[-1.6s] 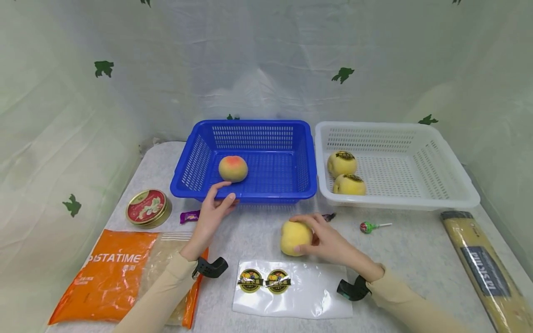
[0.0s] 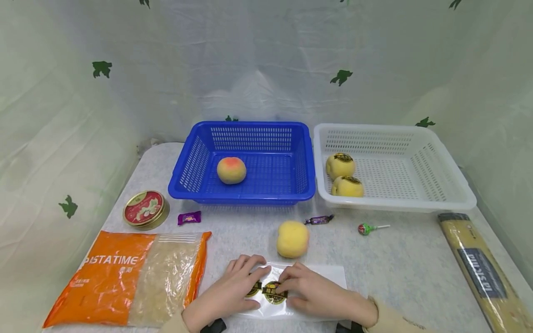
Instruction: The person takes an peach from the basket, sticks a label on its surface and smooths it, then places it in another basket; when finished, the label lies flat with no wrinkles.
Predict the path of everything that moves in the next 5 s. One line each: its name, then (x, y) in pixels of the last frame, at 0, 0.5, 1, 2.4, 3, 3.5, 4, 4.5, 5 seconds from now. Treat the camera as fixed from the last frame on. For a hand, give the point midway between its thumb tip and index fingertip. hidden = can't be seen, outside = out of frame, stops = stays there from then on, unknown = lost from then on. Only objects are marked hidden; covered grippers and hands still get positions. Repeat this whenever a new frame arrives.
round black and gold label: (275, 291) (292, 254) (291, 239) stops
left hand: (258, 287) (263, 274) (281, 240) (282, 238) (282, 235) (282, 232) (283, 231) (286, 239) (286, 241)
right hand: (274, 296) (285, 247) (287, 233) (290, 239) (293, 234) (294, 229) (291, 230) (291, 225) (293, 231)

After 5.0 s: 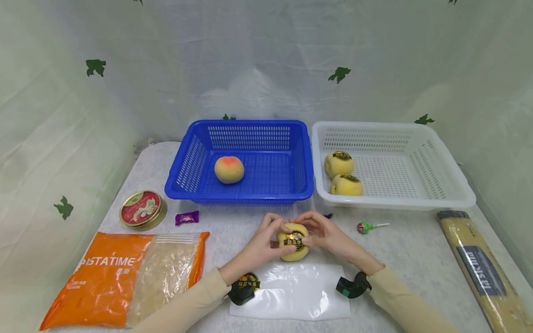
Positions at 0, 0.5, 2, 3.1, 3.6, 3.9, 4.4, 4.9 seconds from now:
yellow peach: (293, 242) (292, 242) (366, 179) (382, 188) stops
round black and gold label: (293, 240) (292, 240) (370, 175) (385, 186) stops
left hand: (284, 241) (284, 243) (366, 176) (376, 181) (320, 164) (266, 181) (215, 195) (207, 189)
right hand: (291, 231) (294, 234) (414, 200) (415, 199) (413, 200) (398, 192) (312, 156) (236, 145)

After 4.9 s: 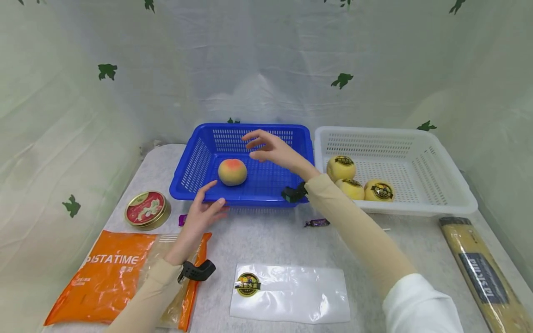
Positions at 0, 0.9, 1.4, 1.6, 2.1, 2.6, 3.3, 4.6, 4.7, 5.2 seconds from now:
yellow peach with red blush: (232, 172) (234, 171) (241, 150) (243, 138) (275, 169) (291, 230) (288, 241) stops
round black and gold label: (247, 284) (247, 284) (247, 284) (247, 284) (247, 284) (247, 284) (247, 284) (250, 292) (251, 296) (289, 251)
left hand: (211, 190) (213, 191) (213, 191) (214, 191) (213, 190) (214, 191) (216, 194) (246, 286) (245, 286) (256, 259)
right hand: (240, 147) (223, 170) (233, 142) (238, 129) (275, 158) (287, 218) (288, 232) (250, 297) (251, 295) (283, 244)

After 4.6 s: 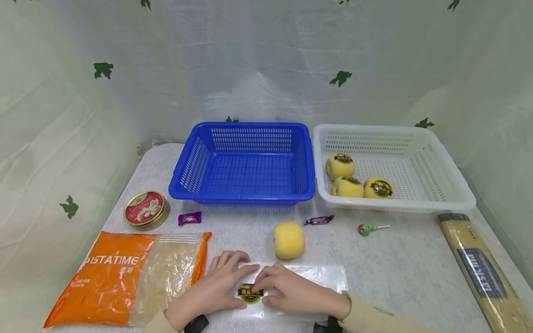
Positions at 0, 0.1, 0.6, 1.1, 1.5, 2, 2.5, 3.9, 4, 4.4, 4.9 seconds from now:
round black and gold label: (251, 291) (252, 295) (290, 250) (289, 241) stops
left hand: (246, 285) (246, 285) (256, 258) (282, 243) (283, 242) (280, 240) (280, 235) (285, 241) (286, 243) (284, 242) (280, 239)
right hand: (251, 296) (252, 294) (283, 243) (287, 232) (286, 240) (288, 239) (290, 234) (289, 231) (291, 232) (289, 236) (288, 240)

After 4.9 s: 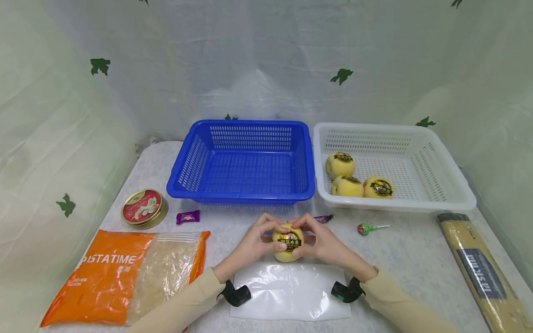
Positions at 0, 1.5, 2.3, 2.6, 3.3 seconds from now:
yellow peach with red blush: (288, 242) (300, 236) (368, 164) (376, 153) (369, 165)
round black and gold label: (290, 240) (300, 233) (370, 159) (379, 147) (366, 153)
left hand: (279, 239) (298, 234) (368, 161) (377, 149) (357, 159)
right hand: (287, 240) (391, 211) (416, 201) stops

